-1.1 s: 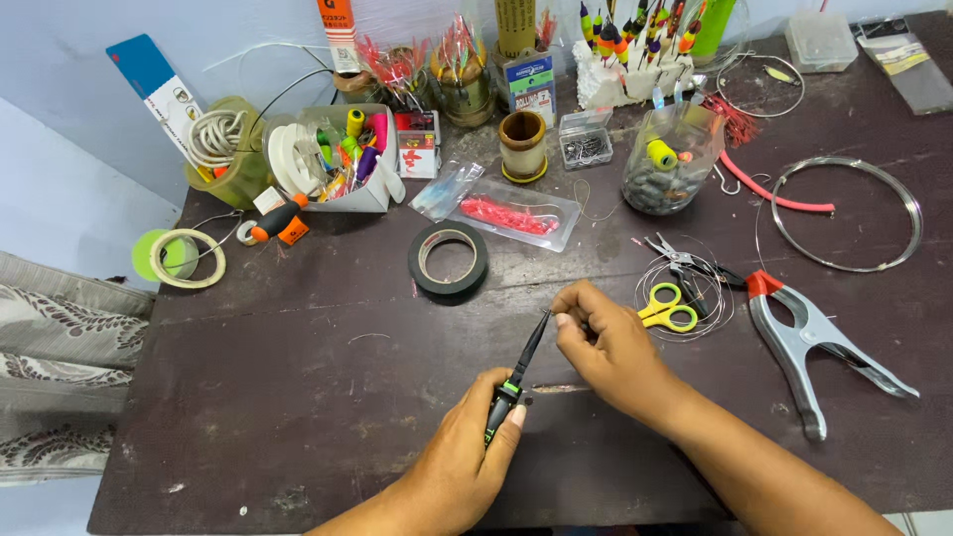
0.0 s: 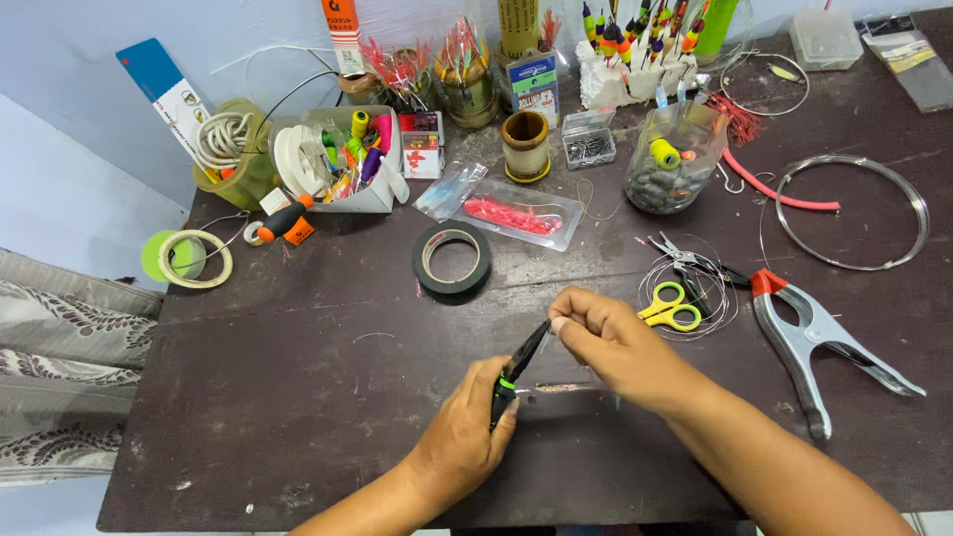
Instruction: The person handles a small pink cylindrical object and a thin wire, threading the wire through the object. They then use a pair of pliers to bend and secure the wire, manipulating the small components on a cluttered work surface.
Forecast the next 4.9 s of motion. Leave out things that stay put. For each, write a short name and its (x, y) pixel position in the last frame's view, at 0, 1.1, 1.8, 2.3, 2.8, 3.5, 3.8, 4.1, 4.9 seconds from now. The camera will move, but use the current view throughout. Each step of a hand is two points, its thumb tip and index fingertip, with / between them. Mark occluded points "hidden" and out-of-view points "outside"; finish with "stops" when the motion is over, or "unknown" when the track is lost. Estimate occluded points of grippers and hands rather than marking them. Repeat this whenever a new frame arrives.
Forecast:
black and green needle-nose pliers: (505, 386) (495, 402) (492, 415) (495, 418) (496, 418) (508, 407) (505, 398) (503, 391) (510, 411)
thin wire fishing rig: (555, 328) (548, 343) (548, 351) (546, 352) (545, 350) (553, 343) (558, 351) (557, 348) (547, 337)
left hand: (515, 403)/(514, 362) (501, 426)/(506, 387) (498, 441)/(505, 402) (500, 447)/(506, 405) (505, 443)/(507, 399) (516, 426)/(513, 382) (513, 411)/(505, 369) (508, 403)/(503, 363) (520, 431)/(515, 386)
right hand: (553, 321)/(559, 337) (551, 353)/(559, 355) (554, 348)/(559, 356) (550, 359)/(554, 357) (550, 357)/(552, 357) (555, 341)/(564, 356) (554, 343)/(569, 353) (551, 338)/(566, 349) (559, 340)/(552, 339)

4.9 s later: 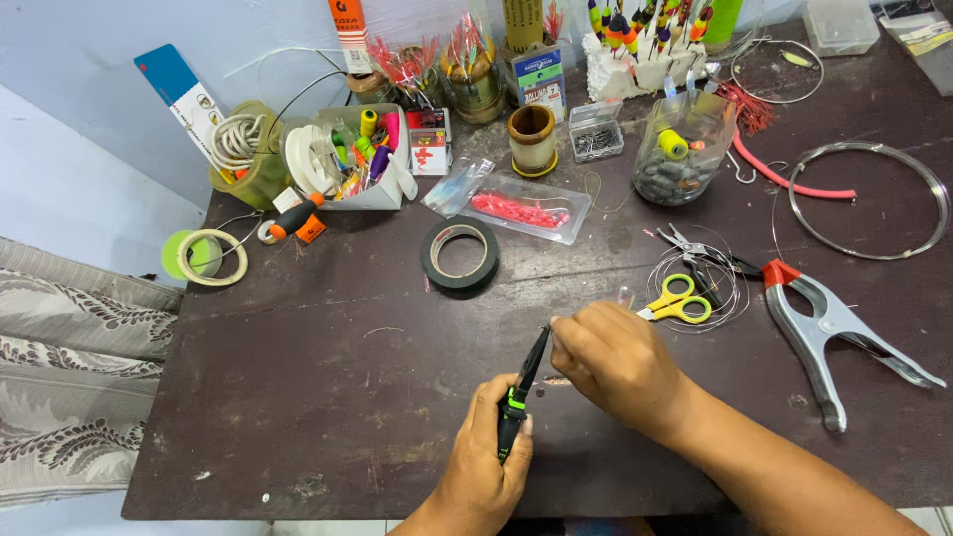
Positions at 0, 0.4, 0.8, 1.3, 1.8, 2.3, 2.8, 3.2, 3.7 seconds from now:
thin wire fishing rig: (551, 328) (549, 328) (550, 330) (547, 351) (542, 350) (542, 355) (544, 346) (542, 346) (545, 357)
left hand: (525, 422)/(520, 378) (524, 423)/(518, 375) (512, 411)/(508, 364) (498, 409)/(497, 366) (511, 427)/(510, 385) stops
right hand: (563, 331)/(556, 329) (560, 331)/(559, 335) (549, 336)/(561, 347) (548, 342)/(556, 356) (548, 352)/(556, 354) (550, 350)/(553, 353) (546, 360)/(551, 349) (551, 355)/(554, 357) (547, 366)/(553, 366)

